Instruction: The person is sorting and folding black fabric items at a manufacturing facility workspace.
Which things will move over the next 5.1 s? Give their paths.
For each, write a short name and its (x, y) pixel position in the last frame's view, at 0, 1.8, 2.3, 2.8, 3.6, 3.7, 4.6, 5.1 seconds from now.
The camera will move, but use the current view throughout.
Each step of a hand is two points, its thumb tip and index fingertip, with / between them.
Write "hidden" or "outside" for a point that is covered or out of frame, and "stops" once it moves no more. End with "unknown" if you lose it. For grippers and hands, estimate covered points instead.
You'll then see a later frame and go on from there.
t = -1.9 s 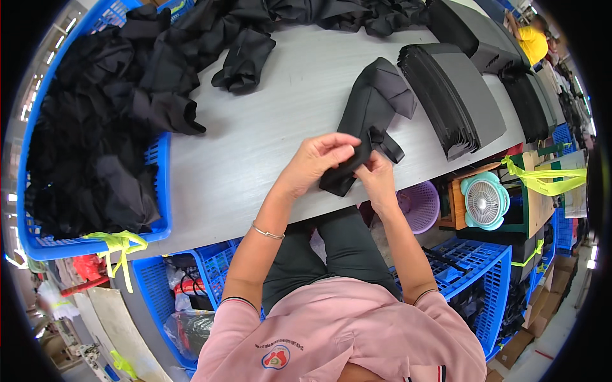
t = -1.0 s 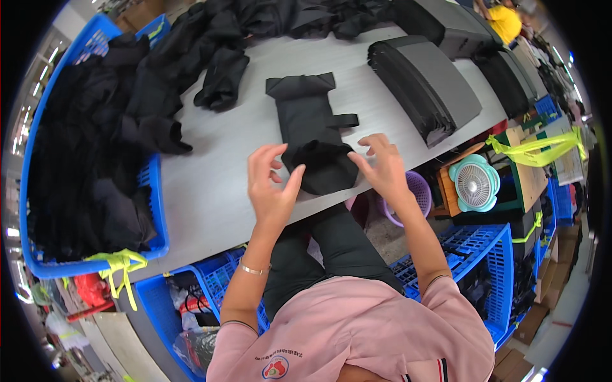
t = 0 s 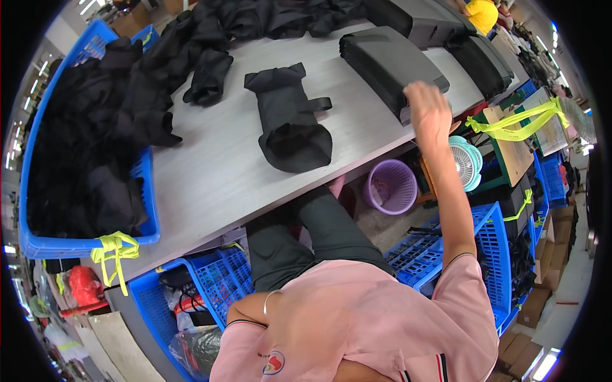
black fabric pouch with loop: (288, 118) (327, 126) (335, 140) (331, 147) (334, 137) (315, 144) (313, 143) (310, 156)
left hand: (349, 212)/(355, 202) (331, 188)/(351, 177) (330, 211)/(310, 173) (330, 202)/(329, 172) (311, 210)/(299, 183) (291, 205)/(291, 191) (315, 210)/(317, 207) (296, 175)/(298, 164)
right hand: (410, 99)/(411, 92) (334, 182)/(334, 165) (351, 158)/(341, 152) (349, 168)/(336, 162) (325, 175)/(326, 160) (318, 189)/(313, 172) (296, 188)/(303, 182) (302, 210)/(304, 203)

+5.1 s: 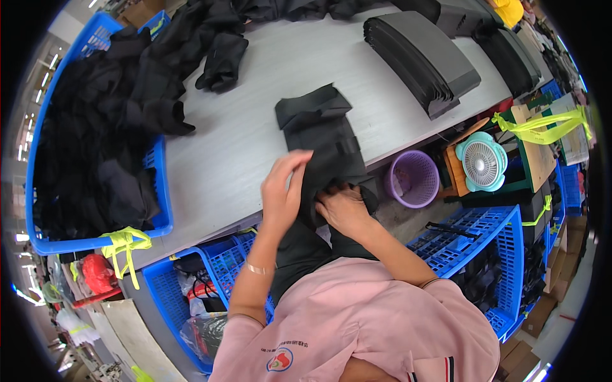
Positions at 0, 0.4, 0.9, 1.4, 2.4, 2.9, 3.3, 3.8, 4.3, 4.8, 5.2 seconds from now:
black fabric pouch with loop: (325, 148) (323, 159) (339, 175) (326, 186) (374, 219) (458, 245) (528, 350) hidden hidden hidden hidden
black fabric pouch with loop: (222, 63) (222, 63) (222, 63) (222, 63) (222, 63) (222, 63) (222, 63) (222, 63) (235, 61) (290, 144) (291, 155)
left hand: (310, 171)/(312, 159) (335, 147)/(326, 110) (333, 177)/(307, 142) (297, 193)/(299, 179) (343, 215)/(340, 196) (400, 242)/(398, 215) (343, 221)/(347, 209) (234, 133)/(232, 125) (234, 86)/(225, 72) (331, 210)/(324, 190) (307, 170)/(298, 156)
right hand: (317, 206)/(319, 198) (324, 211)/(320, 198) (369, 201)/(370, 185) (399, 219)/(399, 204) (404, 243)/(424, 226) (450, 280)/(456, 272) (508, 363)/(514, 365) (409, 224)/(420, 209) (391, 211)/(392, 199) (333, 153)/(331, 140) (338, 176)/(336, 169)

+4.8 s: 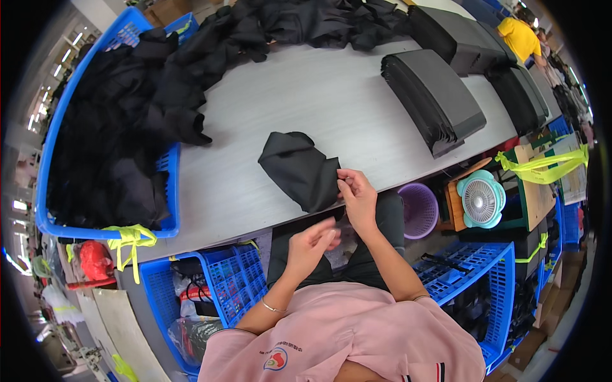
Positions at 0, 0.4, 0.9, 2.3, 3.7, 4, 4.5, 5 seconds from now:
black fabric pouch with loop: (301, 170) (301, 182) (301, 178) (383, 228) (349, 191) (303, 189) (347, 218) (364, 255)
left hand: (331, 236)/(327, 217) (314, 196)/(308, 183) (324, 213)/(328, 203) (370, 205)/(368, 188) (323, 172)/(328, 169) (275, 141)/(278, 144) (339, 205)/(331, 202) (340, 237)/(356, 232)
right hand: (340, 183)/(340, 171) (342, 205)/(341, 199) (330, 220)/(330, 208) (363, 197)/(365, 173) (331, 203)/(331, 187) (353, 257)/(347, 236) (361, 210)/(362, 188) (353, 206)/(350, 203)

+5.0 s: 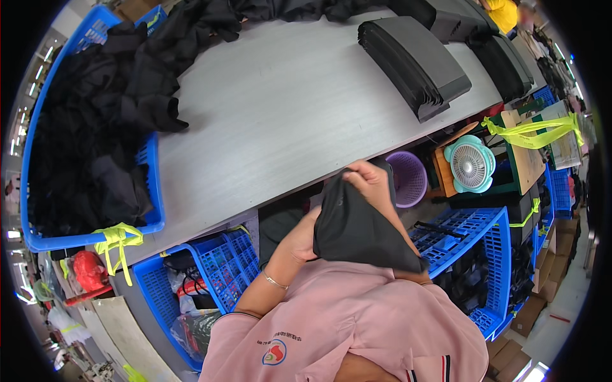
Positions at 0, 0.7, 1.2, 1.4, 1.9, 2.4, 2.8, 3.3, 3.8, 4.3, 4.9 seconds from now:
black fabric pouch with loop: (359, 224) (289, 208) (302, 223) (328, 217) (320, 216) (321, 223) (304, 160) (319, 130) (333, 127) (320, 118) (317, 112)
left hand: (331, 208)/(348, 201) (288, 156)/(290, 134) (326, 184)/(320, 162) (341, 215)/(343, 194) (346, 208)/(345, 175) (343, 209)/(345, 184) (275, 186)/(282, 173) (266, 139)/(269, 133) (307, 132)/(322, 123) (289, 139)/(282, 128) (293, 148)/(285, 138)
right hand: (342, 175)/(338, 172) (348, 199)/(344, 198) (353, 216)/(349, 214) (369, 148)/(359, 143) (352, 189)/(352, 170) (356, 186)/(350, 175) (371, 158)/(384, 158) (361, 169)/(349, 169) (365, 145)/(356, 135) (357, 144)/(363, 140) (353, 148)/(366, 127)

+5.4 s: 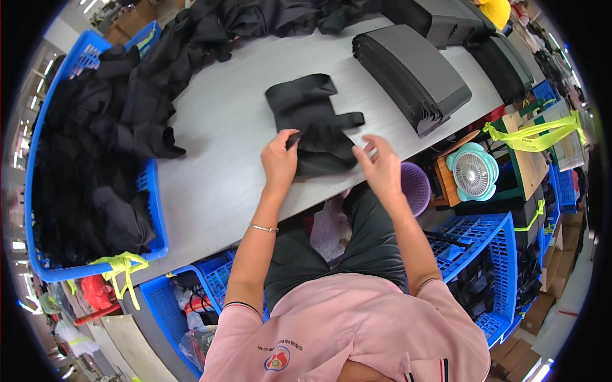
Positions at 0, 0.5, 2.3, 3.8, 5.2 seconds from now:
black fabric pouch with loop: (312, 126) (305, 122) (300, 119) (344, 154) (328, 149)
dark gray insert panel: (427, 64) (427, 56) (336, 196) hidden hidden
left hand: (297, 139)/(295, 131) (294, 154)/(273, 138) (289, 162)/(287, 147) (329, 220)/(335, 189) (311, 217)/(314, 204)
right hand: (358, 150)/(366, 140) (440, 81)/(443, 84) (356, 217)/(355, 195) (360, 181)/(349, 168) (323, 205)/(321, 186)

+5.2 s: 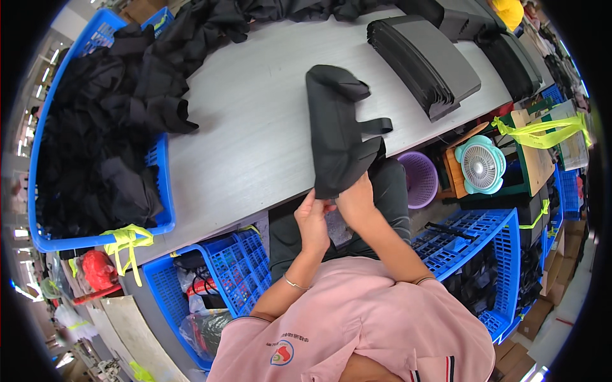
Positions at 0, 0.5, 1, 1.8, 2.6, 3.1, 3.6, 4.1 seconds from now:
black fabric pouch with loop: (339, 129) (336, 132) (340, 145) (341, 206) (341, 237) (358, 238) (333, 189) (349, 212)
left hand: (321, 196)/(324, 184) (330, 194)/(342, 189) (328, 205)/(324, 192) (313, 214)/(325, 205) (338, 233)/(333, 216) (355, 235)/(356, 224) (316, 195)/(317, 194) (330, 201)/(331, 191)
right hand: (333, 184)/(331, 165) (323, 191)/(323, 184) (330, 202)/(333, 194) (376, 206)/(376, 209) (354, 242)/(363, 236) (381, 241)/(380, 237) (392, 175)/(388, 167) (373, 222)/(368, 220)

